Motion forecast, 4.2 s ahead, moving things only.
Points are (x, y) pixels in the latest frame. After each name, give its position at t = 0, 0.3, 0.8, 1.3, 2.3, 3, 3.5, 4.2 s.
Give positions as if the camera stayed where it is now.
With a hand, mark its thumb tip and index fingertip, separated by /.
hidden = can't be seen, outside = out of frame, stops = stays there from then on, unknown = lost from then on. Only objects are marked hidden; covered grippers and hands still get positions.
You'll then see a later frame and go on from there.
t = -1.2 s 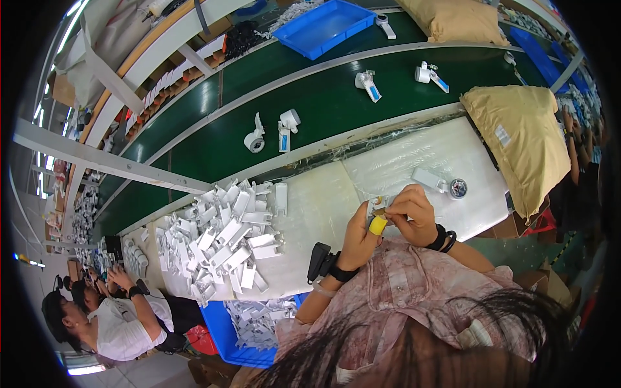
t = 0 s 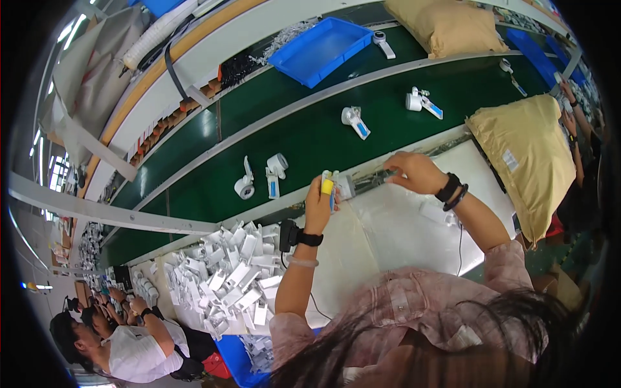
white handheld fan body with blue battery: (337, 189) (308, 159) (299, 162) stops
white handheld fan body with blue battery: (355, 121) (355, 121) (343, 131) (376, 246) (365, 287) (372, 286) (376, 290) (376, 292)
left hand: (327, 185)/(330, 178) (298, 157)/(298, 153) (336, 184)/(324, 168) (385, 243)/(375, 228) (369, 263)/(362, 235) (374, 262)/(375, 243) (379, 271)/(377, 252) (382, 271)/(380, 254)
right hand: (391, 181)/(389, 169) (368, 120)/(357, 111) (359, 139)/(356, 132) (383, 233)/(386, 229) (392, 276)/(397, 273) (391, 260)/(392, 257) (390, 266)/(392, 264) (389, 265)/(390, 263)

